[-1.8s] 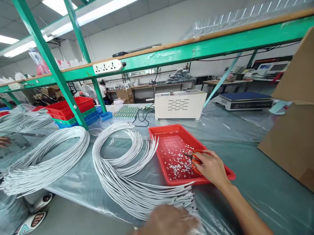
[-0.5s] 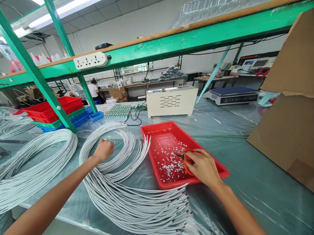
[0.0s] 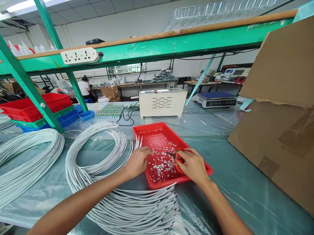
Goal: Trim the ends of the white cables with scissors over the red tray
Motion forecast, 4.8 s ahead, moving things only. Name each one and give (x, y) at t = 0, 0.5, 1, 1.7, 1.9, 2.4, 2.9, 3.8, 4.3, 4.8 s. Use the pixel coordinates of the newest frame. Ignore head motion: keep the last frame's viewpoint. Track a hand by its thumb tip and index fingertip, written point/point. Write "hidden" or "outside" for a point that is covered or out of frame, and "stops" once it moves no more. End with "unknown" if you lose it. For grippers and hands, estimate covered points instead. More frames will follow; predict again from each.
orange-handled scissors: (177, 159) (174, 160) (174, 160) (168, 164) (167, 163) (164, 167) (164, 171) stops
left hand: (144, 158)/(154, 158) (142, 217)/(152, 201) (134, 166)/(137, 157) (149, 160)/(153, 159) (154, 158)/(157, 162) (151, 159)/(154, 163) (151, 163)/(154, 167) (153, 167)/(154, 167) (148, 168)/(154, 167) (151, 165)/(153, 168)
right hand: (178, 157)/(176, 159) (176, 158)/(173, 161) (177, 158)/(174, 161) (161, 161)/(167, 168) (159, 162)/(163, 170) (157, 165)/(166, 170) (156, 168)/(167, 174) (156, 169)/(166, 176) stops

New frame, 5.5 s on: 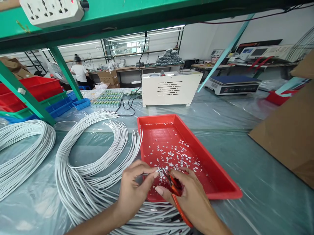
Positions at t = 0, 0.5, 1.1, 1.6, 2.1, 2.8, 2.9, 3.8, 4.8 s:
orange-handled scissors: (175, 189) (181, 185) (185, 184) (185, 182) (184, 181) (185, 169) (185, 167) (184, 169) (178, 180)
single white cable: (148, 174) (154, 178) (159, 180) (160, 179) (159, 178) (156, 174) (161, 184) hidden hidden
left hand: (157, 174)/(161, 174) (157, 179)/(162, 178) (159, 183)/(166, 181) (163, 181)/(168, 180) (164, 179)/(167, 181) (163, 174)/(169, 181) (168, 184)/(173, 193) (147, 156)/(149, 155) (158, 169)/(163, 174)
right hand: (159, 185)/(174, 191) (162, 183)/(163, 177) (163, 185)/(167, 182) (166, 183)/(172, 183) (165, 180)/(169, 180) (184, 167)/(183, 170) (185, 166)/(183, 168) (181, 170)/(182, 174) (166, 174)/(184, 186)

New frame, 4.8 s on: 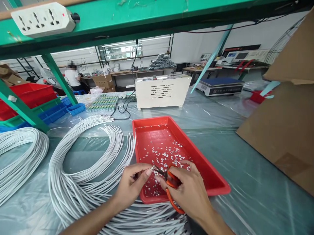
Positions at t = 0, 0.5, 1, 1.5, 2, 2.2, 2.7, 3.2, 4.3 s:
orange-handled scissors: (170, 181) (170, 183) (170, 184) (168, 186) (168, 183) (168, 184) (167, 183) (172, 188) (173, 183)
single white cable: (145, 172) (145, 175) (145, 176) (145, 179) (144, 176) (143, 177) (144, 177) (146, 180) (153, 188)
left hand: (151, 171)/(156, 176) (155, 175)/(158, 183) (155, 176)/(158, 182) (152, 180)/(155, 185) (153, 176)/(157, 184) (155, 177)/(156, 183) (151, 176)/(154, 181) (153, 179)/(160, 181) (155, 186)/(160, 189)
right hand: (159, 175)/(176, 185) (157, 178)/(175, 187) (157, 180)/(177, 190) (156, 181)/(174, 193) (158, 177)/(174, 188) (158, 178)/(173, 191) (155, 182)/(170, 188) (166, 182)/(160, 180) (160, 186)/(164, 190)

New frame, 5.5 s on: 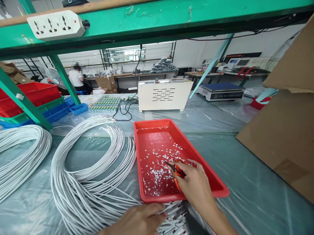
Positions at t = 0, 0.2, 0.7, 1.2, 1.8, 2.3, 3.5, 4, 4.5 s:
orange-handled scissors: (177, 171) (175, 172) (175, 173) (176, 174) (183, 181) (180, 180) (177, 180) (176, 182) (175, 184)
small bunch of white cables: hidden hidden (129, 152) (122, 147) (152, 177) (150, 173) (146, 173) (144, 172) (148, 187)
left hand: (161, 234)/(170, 223) (160, 232)/(170, 213) (131, 171)/(136, 161) (128, 154)/(125, 139) (164, 182)/(164, 194) (169, 178)/(169, 171) (163, 173)/(167, 182) (163, 177)/(165, 183) (158, 179)/(163, 182)
right hand: (176, 172)/(168, 167) (175, 173)/(168, 170) (173, 172)/(170, 174) (172, 172)/(173, 179) (166, 171)/(165, 173) (166, 173)/(166, 179) (167, 176)/(187, 187) (167, 179)/(187, 190) (167, 179)/(184, 190)

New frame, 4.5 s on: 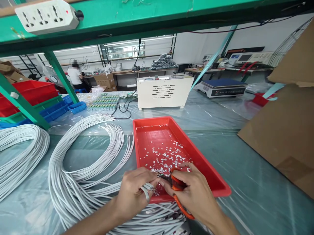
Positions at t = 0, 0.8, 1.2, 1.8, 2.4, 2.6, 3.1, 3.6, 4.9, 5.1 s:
orange-handled scissors: (175, 184) (177, 187) (181, 185) (182, 186) (183, 183) (183, 183) (181, 186) (180, 190) (182, 182) (182, 181)
small bunch of white cables: (146, 189) (141, 174) (145, 177) (146, 177) (150, 180) (149, 179) (146, 178) (154, 191) (152, 185) (153, 184)
left hand: (157, 180)/(162, 182) (156, 172)/(158, 177) (160, 177)/(158, 182) (160, 178)/(163, 182) (165, 180)/(165, 187) (165, 180)/(167, 187) (164, 178)/(168, 180) (160, 188)/(168, 190) (161, 184)/(166, 183) (162, 182)/(166, 184)
right hand: (166, 180)/(184, 191) (161, 181)/(174, 188) (162, 180)/(162, 176) (163, 180)/(161, 178) (163, 183)/(166, 181) (164, 182)/(167, 181) (170, 181)/(162, 172) (174, 185)/(172, 191) (162, 181)/(165, 179) (164, 181)/(168, 181)

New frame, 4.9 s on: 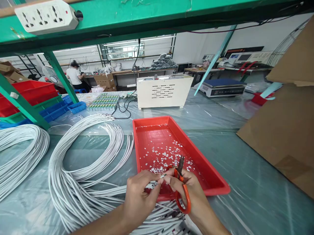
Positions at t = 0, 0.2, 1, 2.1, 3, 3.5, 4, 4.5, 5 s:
orange-handled scissors: (181, 180) (181, 180) (181, 181) (178, 171) (178, 187) (175, 181) (174, 177) (172, 184) (172, 184)
small bunch of white cables: (152, 184) (152, 183) (149, 175) (155, 209) (145, 169) (140, 173) (138, 170) (142, 174) (143, 174)
left hand: (160, 182)/(165, 182) (161, 181)/(165, 183) (162, 177)/(164, 190) outside/(181, 234) (154, 173)/(153, 172) (158, 176)/(151, 173) (151, 169)/(158, 172) (155, 174)/(158, 188) (157, 175)/(157, 192)
right hand: (161, 180)/(164, 178) (163, 179)/(167, 180) (161, 181)/(165, 181) (171, 165)/(184, 179) (162, 188)/(167, 194) (159, 177)/(158, 177) (163, 174)/(179, 183) (158, 179)/(180, 191) (157, 180)/(180, 189)

